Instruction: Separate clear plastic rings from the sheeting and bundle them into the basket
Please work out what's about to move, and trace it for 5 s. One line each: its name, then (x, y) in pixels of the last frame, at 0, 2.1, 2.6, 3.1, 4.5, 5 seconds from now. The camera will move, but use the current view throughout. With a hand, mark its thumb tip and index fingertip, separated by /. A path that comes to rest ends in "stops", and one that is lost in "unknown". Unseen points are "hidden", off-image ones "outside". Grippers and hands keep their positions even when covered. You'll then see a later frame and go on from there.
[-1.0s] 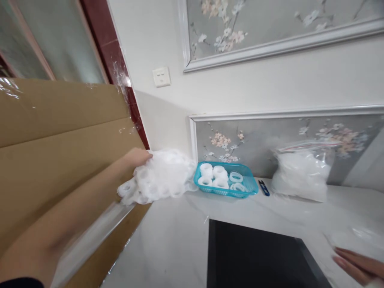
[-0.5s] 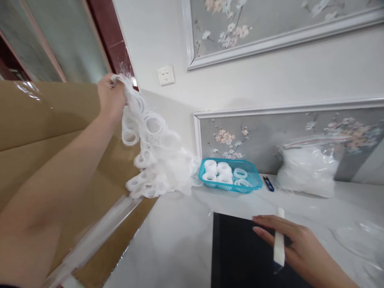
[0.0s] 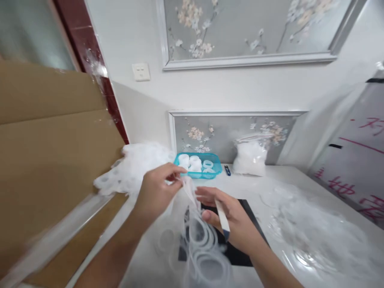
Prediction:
translucent plastic sheet of rings: (201, 238) (226, 193) (275, 214) (267, 211) (246, 242) (238, 216)
white tweezers with dark tip: (222, 218) hidden (348, 192) hidden (318, 211) (299, 205)
translucent plastic sheet of rings: hidden (150, 182) (164, 196) (142, 164) hidden hidden
left hand: (182, 175)/(186, 173) (122, 164)/(113, 163) (159, 193)/(157, 178) (148, 137)/(144, 141) (252, 196)/(248, 189) (245, 171)/(230, 177)

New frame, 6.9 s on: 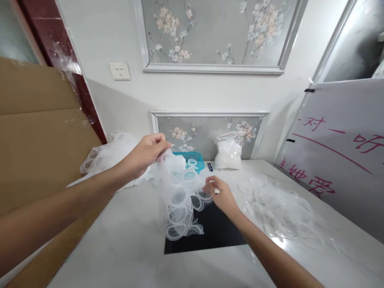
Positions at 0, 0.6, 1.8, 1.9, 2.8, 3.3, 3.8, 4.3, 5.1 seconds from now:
translucent plastic sheet of rings: (182, 196) (196, 148) (204, 218) (205, 217) (201, 209) stops
white tweezers with dark tip: (216, 190) (249, 133) (229, 176) (228, 175) (204, 208) (198, 199) (195, 205) (190, 210) (216, 176)
left hand: (174, 145)/(159, 150) (166, 141)/(165, 130) (170, 172)/(169, 174) (170, 170)/(169, 173) (173, 243)/(175, 236) (169, 238)/(172, 229) (164, 227)/(164, 230) (159, 240)/(169, 239) (166, 245)/(171, 250)
right hand: (208, 184)/(206, 184) (240, 127)/(236, 127) (231, 175)/(228, 173) (230, 172)/(227, 170) (196, 195)/(198, 187) (189, 191)/(191, 207) (181, 204)/(181, 210) (176, 219)/(179, 227) (197, 182)/(194, 183)

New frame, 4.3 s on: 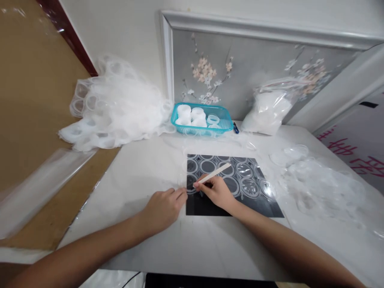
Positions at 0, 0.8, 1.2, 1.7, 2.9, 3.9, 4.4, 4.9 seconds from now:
white tweezers with dark tip: (211, 175) (262, 141) (237, 185) (232, 205) (253, 209) (270, 187) (274, 196) (322, 172)
left hand: (174, 199)/(183, 198) (181, 205)/(186, 208) (196, 209)/(203, 206) (198, 209)/(207, 204) (217, 208)/(226, 202) (232, 206)/(242, 201) (232, 207)/(242, 200) (236, 202)/(242, 201)
right hand: (194, 183)/(196, 189) (228, 145)/(220, 145) (216, 187)/(215, 192) (214, 195)/(209, 197) (235, 194)/(229, 195) (259, 184)/(250, 190) (255, 192)/(248, 191) (296, 163)/(285, 163)

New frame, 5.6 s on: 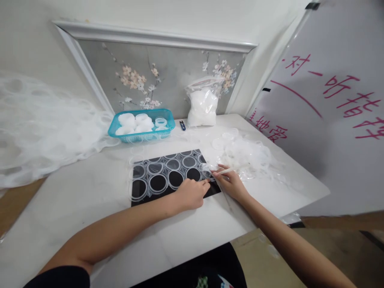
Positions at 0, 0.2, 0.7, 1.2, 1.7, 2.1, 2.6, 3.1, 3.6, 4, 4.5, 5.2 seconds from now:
white tweezers with dark tip: (223, 172) (225, 173) (225, 181) (226, 146) (211, 157) (225, 140) (197, 161) (198, 164) (218, 135) (216, 155) (197, 162) (193, 175)
left hand: (198, 194)/(206, 187) (199, 193)/(207, 187) (200, 195)/(208, 188) (194, 181)/(202, 173) (191, 180)/(200, 169) (192, 183)/(201, 168) (179, 186)/(187, 177) (178, 189)/(188, 178) (179, 188)/(188, 173) (177, 188)/(187, 176) (178, 185)/(189, 173) (180, 189)/(189, 174)
right hand: (214, 174)/(210, 177) (214, 175)/(210, 178) (213, 180)/(207, 181) (219, 148)/(219, 150) (205, 157)/(204, 161) (219, 145)/(213, 146) (190, 162)/(188, 168) (191, 165)/(188, 167) (202, 140)/(199, 146) (197, 156)/(195, 159) (190, 163)/(189, 169) (195, 162)/(189, 163)

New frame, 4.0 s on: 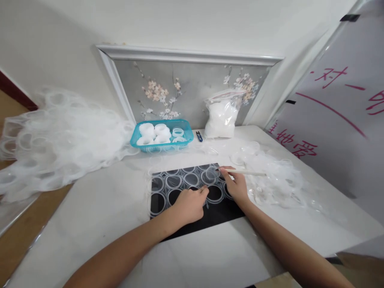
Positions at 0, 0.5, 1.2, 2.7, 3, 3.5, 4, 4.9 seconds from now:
white tweezers with dark tip: (241, 171) (219, 177) (213, 190) (204, 198) (216, 155) (190, 179) (189, 181) (195, 155)
left hand: (197, 204)/(207, 190) (198, 201)/(209, 188) (200, 204)/(208, 188) (177, 210)/(188, 197) (177, 210)/(188, 196) (165, 210)/(162, 208) (166, 212)/(173, 199) (165, 216)/(171, 201)
right hand: (220, 170)/(216, 173) (211, 177)/(209, 183) (216, 176)/(209, 177) (193, 191)/(187, 191) (205, 159)/(201, 159) (175, 185)/(173, 189) (174, 188)/(172, 189) (182, 158)/(180, 158)

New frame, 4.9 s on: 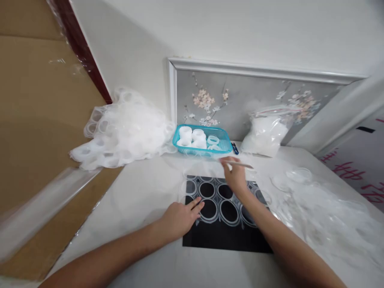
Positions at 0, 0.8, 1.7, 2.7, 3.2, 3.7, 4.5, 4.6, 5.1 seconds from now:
white tweezers with dark tip: (236, 163) (208, 185) (240, 157) (213, 198) (209, 201) (233, 165) (217, 195) (216, 195) (264, 160)
left hand: (197, 215)/(203, 203) (198, 218)/(195, 201) (198, 219)/(194, 204) (190, 245)/(191, 227) (193, 247)/(193, 227) (194, 250)/(192, 227) (188, 210)/(192, 211) (188, 210)/(191, 211) (185, 214)/(185, 219)
right hand: (222, 163)/(217, 163) (194, 191)/(192, 191) (217, 155)/(212, 158) (196, 208)/(194, 209) (192, 211)/(191, 213) (209, 176)/(203, 178) (196, 202)/(197, 204) (196, 202)/(196, 205) (236, 161)/(234, 164)

